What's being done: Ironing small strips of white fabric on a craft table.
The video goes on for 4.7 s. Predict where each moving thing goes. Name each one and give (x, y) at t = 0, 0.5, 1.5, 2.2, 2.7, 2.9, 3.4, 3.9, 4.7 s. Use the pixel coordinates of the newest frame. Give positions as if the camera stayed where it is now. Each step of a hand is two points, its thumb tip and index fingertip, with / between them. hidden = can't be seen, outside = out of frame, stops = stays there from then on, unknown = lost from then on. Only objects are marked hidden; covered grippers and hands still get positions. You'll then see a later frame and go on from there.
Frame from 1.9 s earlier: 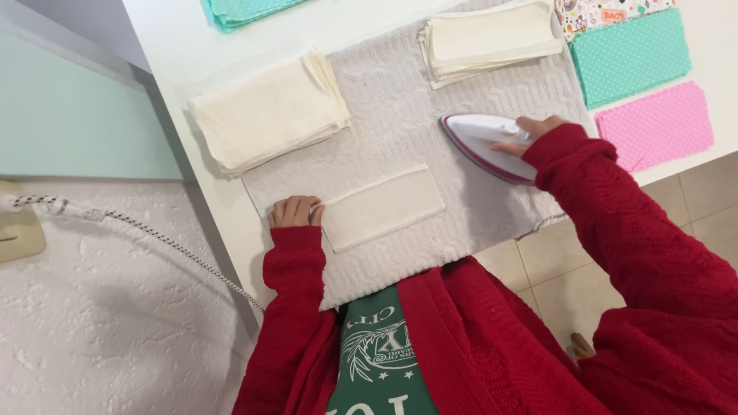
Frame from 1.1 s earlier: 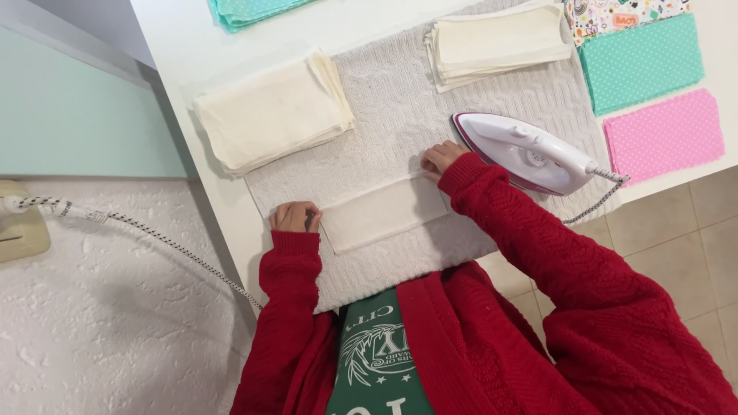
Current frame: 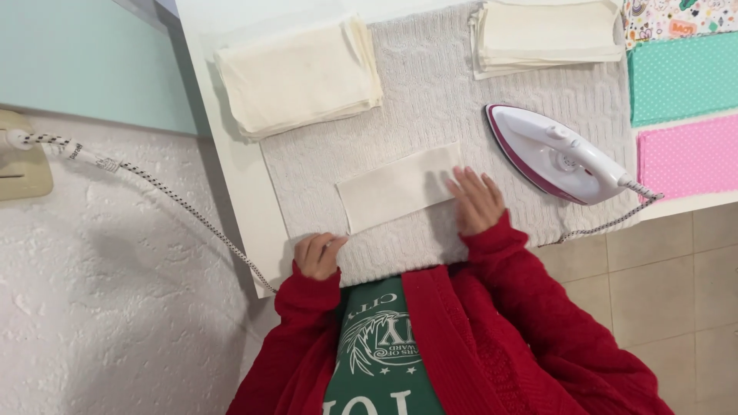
white and magenta iron: (558, 154) (558, 154) (558, 154) (558, 154) (558, 154) (558, 154) (536, 152) (494, 192) (455, 154)
white fabric strip: (400, 189) (398, 193) (532, 53) (549, 26) stops
white fabric strip: (294, 78) (294, 78) (294, 78) (294, 78) (306, 60) (340, 61) (479, 133) (402, 171) (396, 174)
left hand: (338, 238)/(350, 239) (360, 239)/(360, 230) (467, 29)/(467, 21) (367, 24)/(345, 29) (355, 36)/(341, 33) (380, 55)/(371, 49) (425, 132)/(424, 111) (356, 196)/(330, 179) (374, 214)/(352, 184)
right hand: (457, 194)/(448, 181) (452, 202)/(448, 192) (606, 28)/(611, 14) (660, 26)/(677, 1) (624, 151)/(637, 133) (602, 148)/(624, 126) (549, 158)/(566, 149) (500, 196)/(518, 184) (452, 147)/(475, 146)

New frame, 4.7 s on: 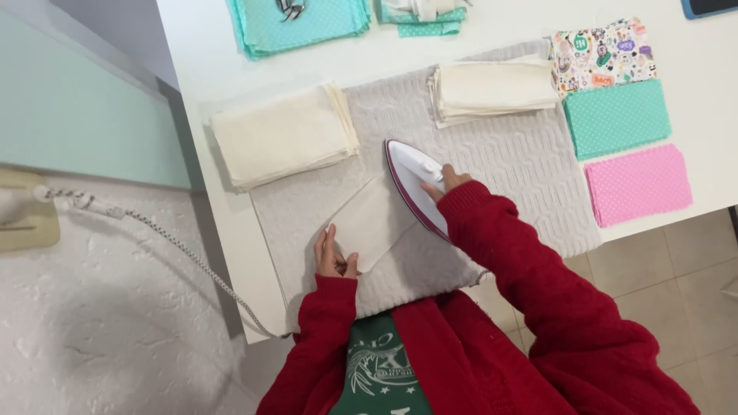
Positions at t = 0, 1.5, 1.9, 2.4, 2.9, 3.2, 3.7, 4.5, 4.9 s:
white and magenta iron: (427, 191) (374, 248) (390, 259) (419, 221) (364, 240) (360, 242) (373, 249) (388, 210) (401, 199)
left hand: (354, 253)/(331, 225) (303, 266)/(293, 248) (307, 259)/(295, 241) (338, 228)/(325, 224) (316, 232)/(310, 230) (305, 244)/(298, 236) (303, 241)/(296, 233) (370, 231)/(351, 202) (372, 229)/(354, 201)
right hand: (422, 185)/(443, 183) (369, 248)/(386, 235) (388, 262)/(405, 247) (410, 216)/(434, 207) (364, 246)/(382, 231) (362, 248)/(381, 232) (372, 248)/(393, 236) (387, 208)/(412, 201) (400, 195)/(426, 190)

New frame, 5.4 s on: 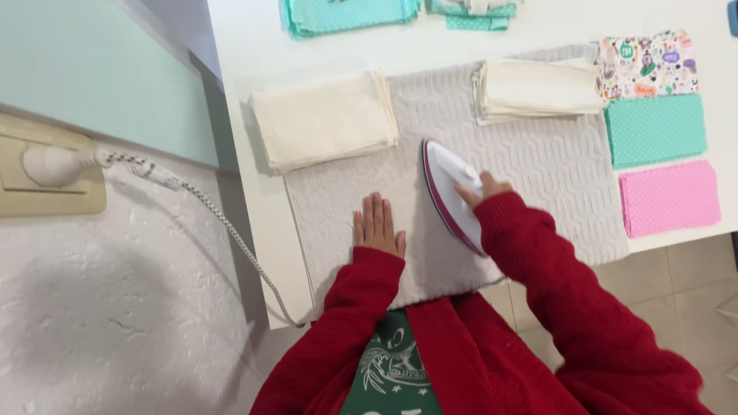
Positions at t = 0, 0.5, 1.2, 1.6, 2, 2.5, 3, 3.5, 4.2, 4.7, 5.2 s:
white and magenta iron: (458, 196) (473, 189) (544, 190) stops
white fabric strip: (408, 205) (408, 205) (408, 205) (407, 194) (409, 188) (407, 235) (396, 234) stops
left hand: (402, 231)/(387, 202) (368, 229)/(351, 201) (360, 227)/(353, 225) (349, 213)/(340, 208) (338, 225)/(351, 220) (344, 233)/(341, 220) (361, 228)/(350, 226) (354, 217)/(342, 221) (352, 224)/(341, 227) (401, 213)/(392, 209) (398, 215)/(389, 206)
right hand: (451, 187)/(476, 185) (468, 179)/(492, 176) (436, 166)/(441, 147) (449, 151)/(452, 143) (471, 190)/(469, 187) (460, 209)/(465, 196) (401, 257)/(395, 225) (396, 265)/(387, 230) (391, 269)/(385, 231) (407, 290)/(394, 258) (410, 284)/(401, 249)

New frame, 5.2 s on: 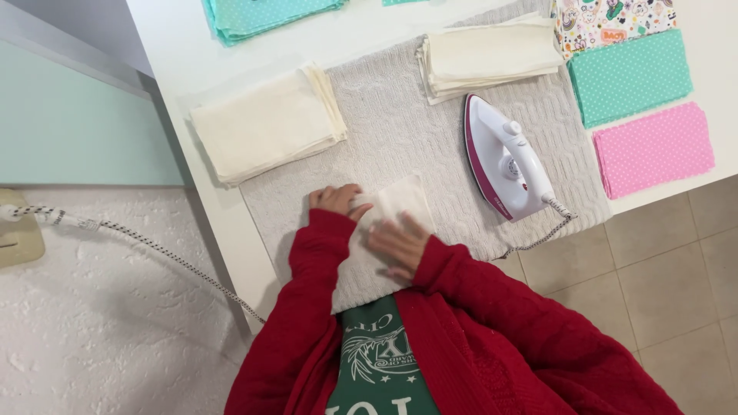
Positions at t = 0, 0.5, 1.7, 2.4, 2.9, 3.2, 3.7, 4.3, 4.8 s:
white and magenta iron: (506, 159) (506, 159) (506, 159) (506, 159) (506, 159) (506, 159) (506, 159) (502, 158) (482, 189)
left hand: (366, 205)/(356, 197) (328, 216)/(317, 215) (396, 211)/(396, 185) (415, 224)/(408, 192) (410, 225)/(406, 192) (384, 193)/(387, 193) (413, 214)/(415, 191) (418, 223)/(418, 193) (418, 223)/(416, 194)
right hand: (383, 272)/(369, 238) (392, 228)/(400, 186) (422, 187)/(421, 187) (421, 187)/(419, 190) (420, 187)/(419, 189) (423, 187)/(421, 190) (423, 186)/(420, 188) (500, 152)/(524, 134) (478, 199)/(492, 183)

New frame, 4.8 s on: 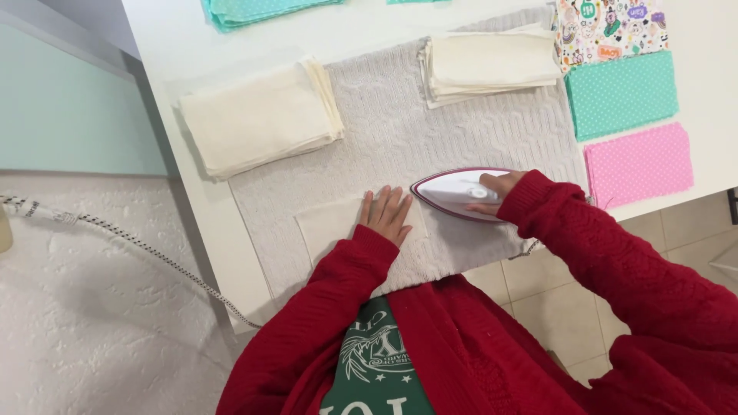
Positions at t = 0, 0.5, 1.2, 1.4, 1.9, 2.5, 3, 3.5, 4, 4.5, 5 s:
white and magenta iron: (476, 195) (457, 185) (428, 183) (421, 182) (408, 186) (387, 190) (370, 193) (346, 195) (343, 198) (331, 198) (320, 202)
left hand: (411, 225)/(411, 196) (362, 206)/(363, 197) (358, 203)/(354, 209) (349, 203)/(346, 209) (309, 215)/(311, 217) (298, 215)/(307, 217) (289, 222)/(302, 218) (267, 235)/(259, 211) (264, 226)/(264, 208) (264, 234)/(265, 217) (294, 225)/(293, 244)
right hand: (471, 204)/(487, 190) (451, 197)/(467, 181) (424, 197)/(438, 180) (420, 200)/(433, 181) (405, 204)/(418, 184) (383, 208)/(396, 188) (365, 211)/(379, 190) (342, 213)/(355, 189) (330, 209)/(343, 183) (316, 206)/(337, 184) (306, 210)/(329, 188)

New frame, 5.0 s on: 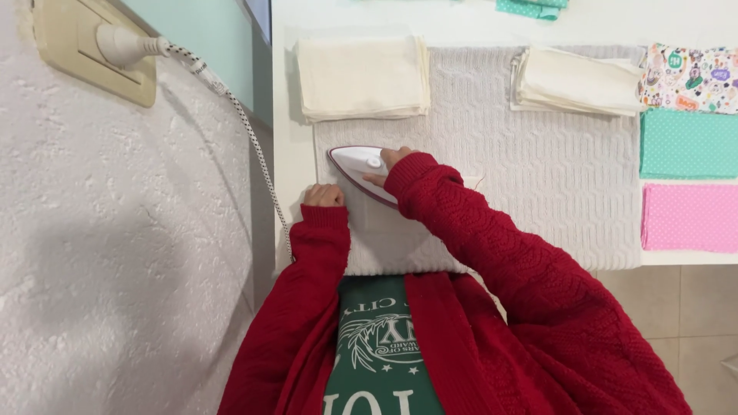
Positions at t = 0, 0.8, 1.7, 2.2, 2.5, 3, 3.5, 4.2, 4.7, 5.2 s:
white and magenta iron: (378, 175) (379, 175) (379, 176) (379, 175) (378, 175) (378, 174) (383, 178) (440, 188) (471, 197) (475, 194)
left hand: (348, 189)/(340, 207) (348, 188)/(339, 204) (350, 188)/(341, 205) (348, 187)/(341, 204) (348, 187)/(341, 204) (347, 187)/(341, 204) (349, 190)/(342, 206) (389, 203)/(386, 172) (392, 210)/(387, 178) (392, 210)/(386, 178)
right hand: (366, 177)/(389, 166) (366, 176)/(390, 165) (367, 176)/(390, 165) (368, 176)/(390, 166) (368, 175)/(390, 166) (367, 176)/(389, 164) (374, 175)/(395, 168) (429, 183)/(452, 185) (467, 185)/(488, 192) (473, 183)/(494, 193)

